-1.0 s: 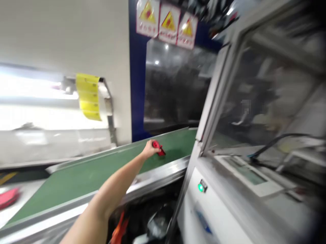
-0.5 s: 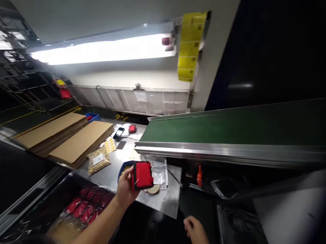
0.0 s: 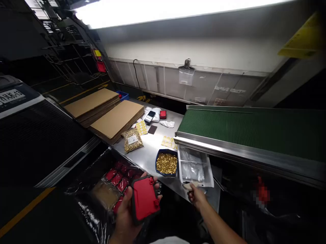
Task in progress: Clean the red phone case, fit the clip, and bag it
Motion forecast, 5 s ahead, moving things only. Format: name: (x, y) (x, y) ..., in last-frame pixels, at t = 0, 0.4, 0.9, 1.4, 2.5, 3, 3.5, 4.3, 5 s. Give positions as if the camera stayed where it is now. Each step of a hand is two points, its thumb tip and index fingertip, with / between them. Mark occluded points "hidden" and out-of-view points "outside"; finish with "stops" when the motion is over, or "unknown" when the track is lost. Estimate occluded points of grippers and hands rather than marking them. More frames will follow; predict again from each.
red and black phone case: (145, 199) (170, 218) outside outside (183, 234) (182, 239) (171, 234) (159, 227) outside
beige cleaning pad: (227, 208) (205, 225) hidden hidden (219, 204) (205, 197) (194, 192) (194, 191) (187, 195)
left hand: (132, 186)/(142, 175) (158, 192)/(170, 184) (182, 206)/(193, 208) (184, 210)/(198, 218) (168, 198)/(198, 210) (162, 211)/(172, 195) outside/(151, 193) (141, 225)/(150, 198) (119, 238)/(136, 204)

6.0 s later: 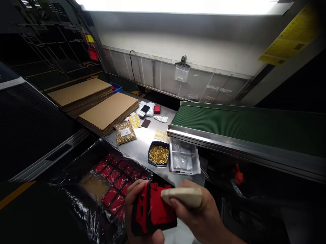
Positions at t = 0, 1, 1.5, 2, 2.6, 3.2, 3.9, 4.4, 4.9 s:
red and black phone case: (154, 207) hidden hidden (156, 199) (180, 214) (196, 221) (197, 220) (202, 221) (189, 209)
beige cleaning pad: (182, 197) (178, 177) stops
right hand: (171, 203)/(172, 202) (174, 180)/(174, 183) (176, 174)/(175, 182) (173, 177)/(165, 185) (194, 228)/(189, 195) (215, 225)/(202, 200) (214, 194)/(198, 198) (201, 231)/(208, 192) (195, 229)/(193, 189)

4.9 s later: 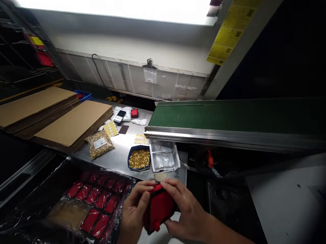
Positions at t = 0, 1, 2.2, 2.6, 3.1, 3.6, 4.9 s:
red and black phone case: (159, 207) (145, 217) (149, 217) (153, 218) (156, 224) (156, 229) (160, 205)
small metal clipper: hidden (182, 177) (144, 206) (149, 204) (148, 204) (151, 201) (167, 179)
left hand: (148, 192)/(151, 193) (121, 197)/(141, 189) (128, 191)/(147, 186) (133, 191)/(150, 186) (138, 190)/(155, 190) (139, 191)/(155, 192) (141, 192)/(148, 186)
right hand: (168, 223)/(162, 186) (180, 179)/(180, 176) (148, 210)/(141, 213) (153, 206)/(149, 211) (155, 210)/(147, 208) (157, 207)/(149, 203) (171, 183)/(165, 189)

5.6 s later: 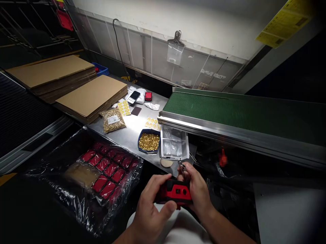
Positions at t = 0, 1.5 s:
red and black phone case: (174, 192) (182, 192)
small metal clipper: (182, 167) (199, 160)
left hand: (176, 203)/(171, 178) (177, 201)/(168, 189)
right hand: (187, 163)/(179, 171) (203, 156)/(195, 165)

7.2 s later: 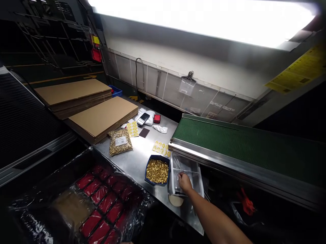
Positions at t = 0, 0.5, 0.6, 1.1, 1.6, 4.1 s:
small clear plastic bag: (180, 180) (187, 194) (189, 198) (202, 226) outside (178, 230)

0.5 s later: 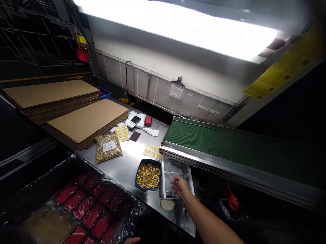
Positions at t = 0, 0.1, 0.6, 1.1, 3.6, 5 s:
small clear plastic bag: (178, 196) (180, 200) (192, 227) outside (169, 235) outside

